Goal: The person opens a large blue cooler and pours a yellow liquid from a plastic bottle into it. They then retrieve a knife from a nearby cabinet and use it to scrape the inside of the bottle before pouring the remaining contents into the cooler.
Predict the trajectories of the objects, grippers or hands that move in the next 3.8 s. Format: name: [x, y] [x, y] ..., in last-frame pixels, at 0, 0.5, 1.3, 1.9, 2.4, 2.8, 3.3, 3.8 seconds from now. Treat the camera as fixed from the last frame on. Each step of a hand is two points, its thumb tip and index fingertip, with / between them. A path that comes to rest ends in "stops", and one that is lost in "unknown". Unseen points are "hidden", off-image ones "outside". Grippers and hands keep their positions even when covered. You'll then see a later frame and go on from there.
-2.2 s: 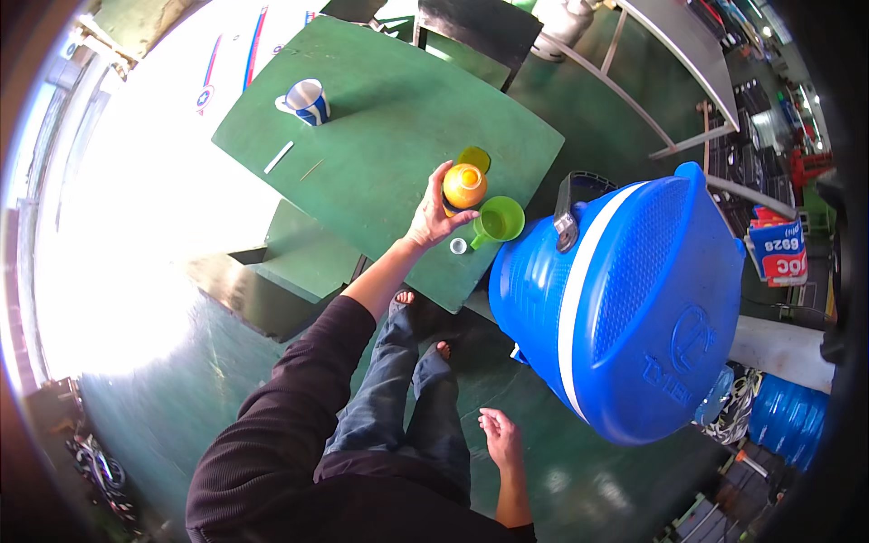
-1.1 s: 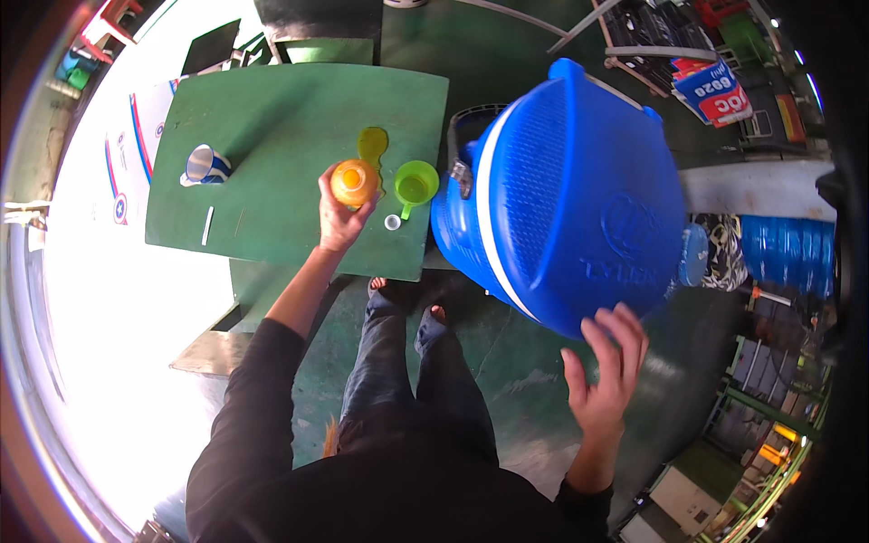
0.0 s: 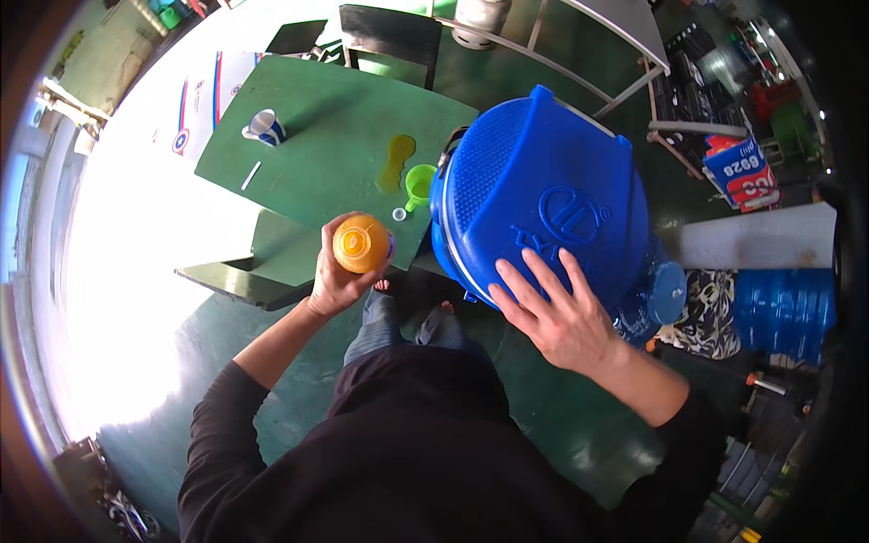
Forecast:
plastic bottle of orange juice: [363, 244] [365, 216] [363, 205] [363, 205] [363, 205] [363, 205] [373, 209] [367, 203]
blue cooler lid: [546, 201] [546, 201] [546, 201] [545, 205] [627, 116] [645, 72] [664, 82] [644, 68]
left hand: [387, 261]/[353, 214] [382, 228]/[356, 200] [381, 223]/[347, 183] [473, 321]/[507, 298] [483, 318]/[516, 295] [370, 255]/[333, 225] [391, 218]/[359, 196] [384, 226]/[358, 172]
right hand: [523, 311]/[502, 277] [552, 329]/[553, 305] [552, 352]/[550, 339] [557, 308]/[532, 316] [749, 294]/[716, 285] [751, 92]/[760, 86] [777, 102]/[779, 95] [743, 89]/[753, 75]

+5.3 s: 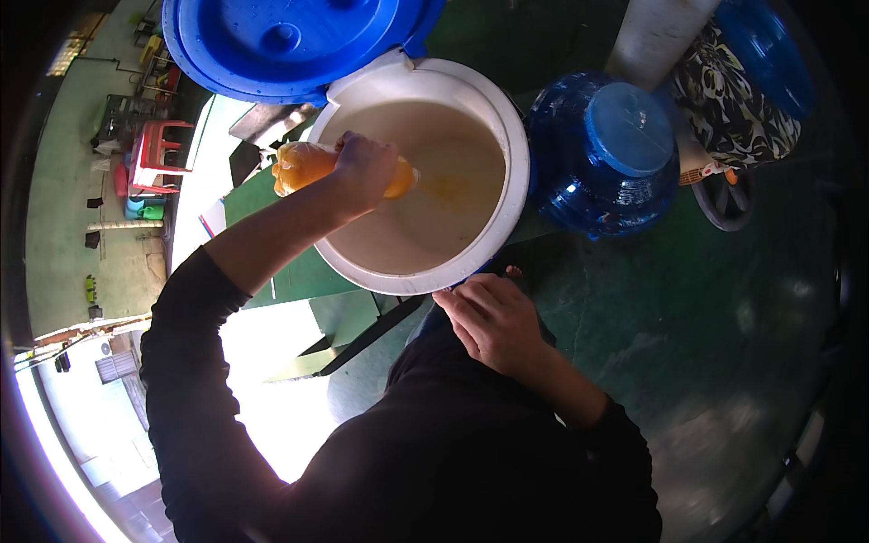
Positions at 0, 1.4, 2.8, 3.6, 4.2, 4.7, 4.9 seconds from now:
plastic bottle of orange juice: [339, 170] [342, 160] [343, 162] [346, 162] [389, 185] [261, 285] [244, 424]
left hand: [359, 190]/[375, 160] [359, 182]/[377, 151] [357, 189]/[377, 154] [359, 192]/[378, 156] [385, 224]/[377, 161] [274, 318]/[244, 246] [256, 441]/[239, 399]
right hand: [454, 311]/[440, 294] [441, 296]/[420, 276] [442, 297]/[420, 281] [441, 296]/[419, 280] [456, 294]/[423, 277] [457, 298]/[439, 265] [420, 346]/[396, 325]

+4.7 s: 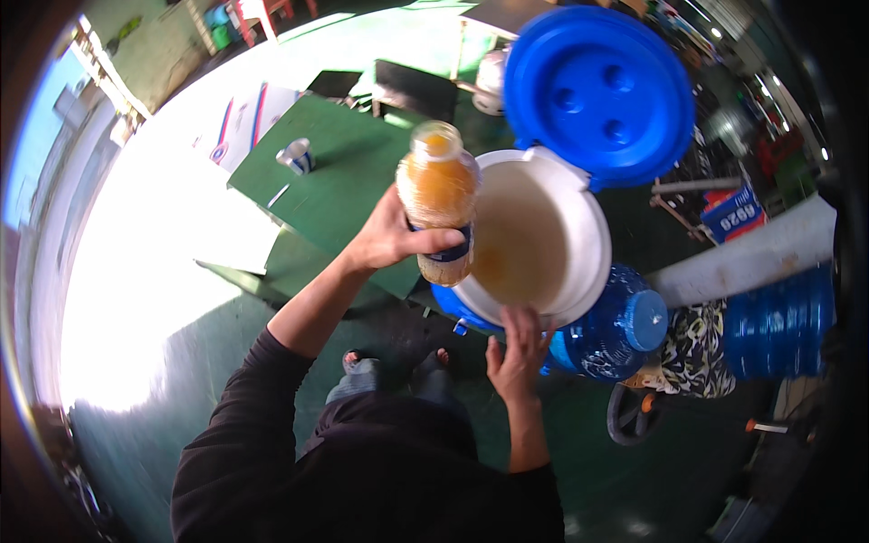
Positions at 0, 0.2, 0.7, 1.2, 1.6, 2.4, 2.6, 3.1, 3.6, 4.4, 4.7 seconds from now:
plastic bottle of orange juice: [441, 210] [230, 287] [123, 383] [79, 270] [91, 186] [169, 39] [205, 15] outside outside stops
left hand: [455, 245]/[457, 175] [227, 315]/[236, 258] [124, 382]/[117, 372] [81, 266]/[76, 269] [94, 182]/[91, 185] [171, 38]/[171, 37] [201, 11]/[204, 10] outside outside stops
right hand: [493, 338]/[507, 309] [443, 351]/[451, 324] [197, 380]/[178, 367] [121, 242]/[130, 237] [172, 168]/[180, 173] [188, 46]/[196, 38] [200, 28]/[208, 19] outside outside outside outside

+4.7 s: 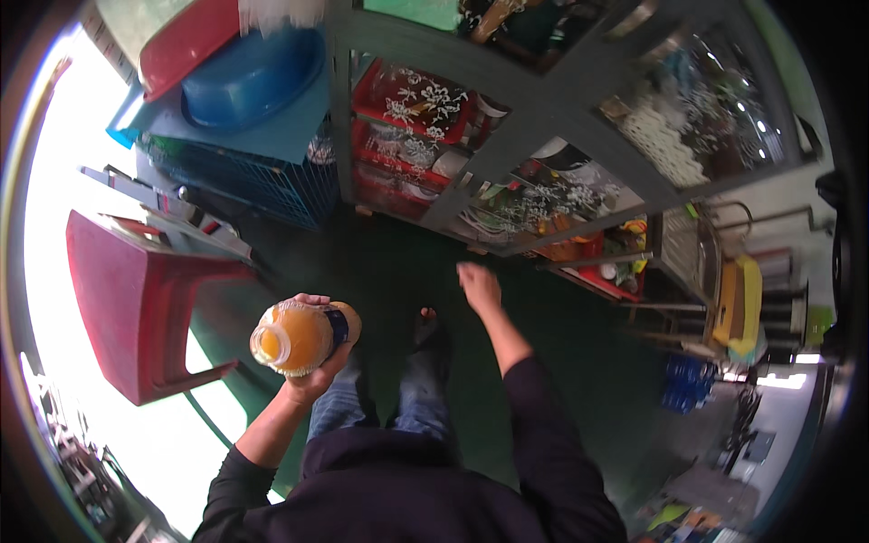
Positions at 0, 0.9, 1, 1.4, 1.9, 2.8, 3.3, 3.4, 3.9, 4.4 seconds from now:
plastic bottle of orange juice: [307, 335] [432, 308] [439, 301] [433, 295] [441, 276] [499, 177] [499, 159] [477, 174] [190, 516] [114, 516]
glass cabinet door with floral pattern: [414, 140] [397, 150] [393, 159] [377, 165] [386, 166] [395, 144] [409, 134] [415, 140] [415, 140] hidden
knife with yellow handle: hidden [436, 99] [436, 99] [428, 102] [434, 107] [562, 265] [566, 289] [556, 308] [203, 481] [85, 484]
left hand: [348, 355]/[308, 305] [466, 308]/[418, 282] [474, 304]/[426, 273] [462, 304]/[425, 265] [466, 294]/[431, 244] [517, 197]/[494, 158] [514, 184]/[489, 139] [496, 204]/[463, 153] [209, 519]/[178, 511] [113, 514]/[112, 515]
right hand: [460, 270]/[461, 274] [437, 246]/[439, 252] [461, 223]/[460, 228] [412, 101]/[410, 110] [424, 111]/[423, 118] [554, 313]/[565, 311] [553, 326]/[554, 316] [535, 341]/[540, 324] [254, 480]/[247, 478] [97, 477]/[99, 473]

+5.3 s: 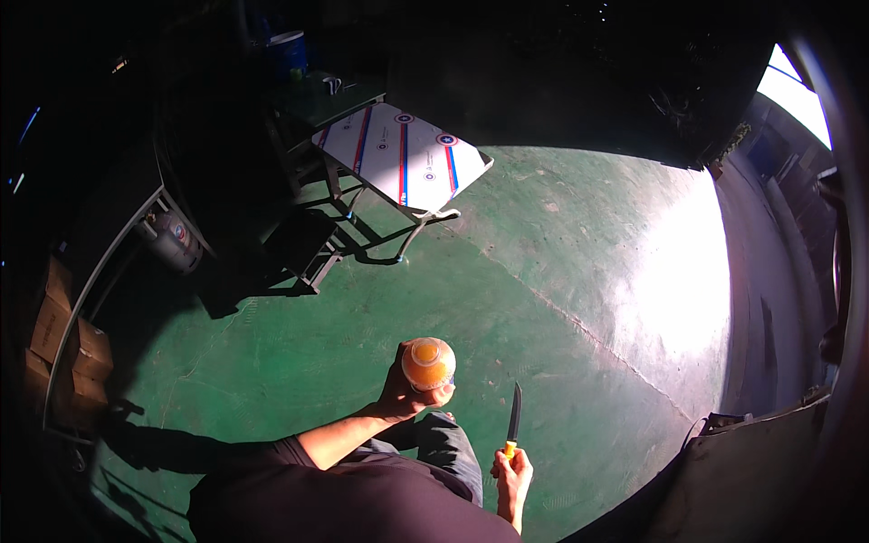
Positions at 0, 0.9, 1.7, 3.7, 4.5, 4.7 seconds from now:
plastic bottle of orange juice: [429, 369] [532, 74] [463, 26] [323, 22] stops
knife with yellow handle: [513, 432] [569, 99] [483, 32] [322, 17] stops
left hand: [447, 391]/[431, 351] [537, 72]/[528, 72] [467, 26]/[460, 25] [324, 17]/[316, 26] [317, 20]/[313, 24] [317, 19]/[312, 25]
right hand: [499, 451]/[502, 453] [572, 101]/[570, 107] [491, 36]/[487, 31] [327, 15]/[326, 17] [320, 15]/[321, 18] [320, 15]/[320, 18]

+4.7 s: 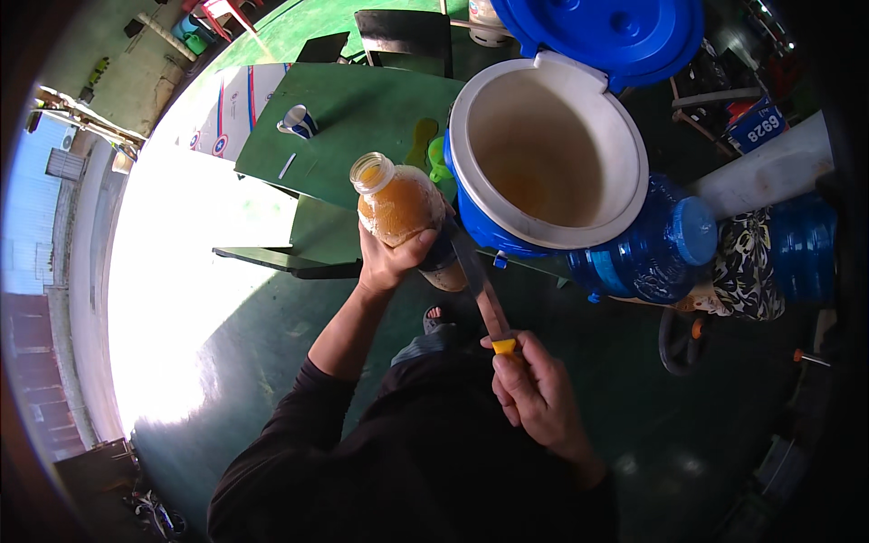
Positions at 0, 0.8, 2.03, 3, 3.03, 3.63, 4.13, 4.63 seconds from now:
plastic bottle of orange juice: [407, 220] [405, 230] [403, 232] [411, 238] [412, 236] [427, 208] [434, 216] [442, 233]
knife with yellow handle: [489, 307] [480, 304] [489, 315] [475, 313] [474, 311] [475, 287] [498, 275] [507, 282]
left hand: [430, 239]/[424, 186] [433, 259]/[415, 200] [420, 268]/[421, 199] [416, 273]/[419, 199] [413, 272]/[419, 197] [439, 238]/[419, 172] [399, 222]/[448, 168] [414, 234]/[468, 182]
right hand: [498, 357]/[484, 347] [482, 354]/[468, 343] [506, 361]/[488, 364] [478, 355]/[459, 344] [480, 355]/[461, 345] [471, 335]/[454, 323] [504, 329]/[486, 314] [511, 331]/[494, 317]

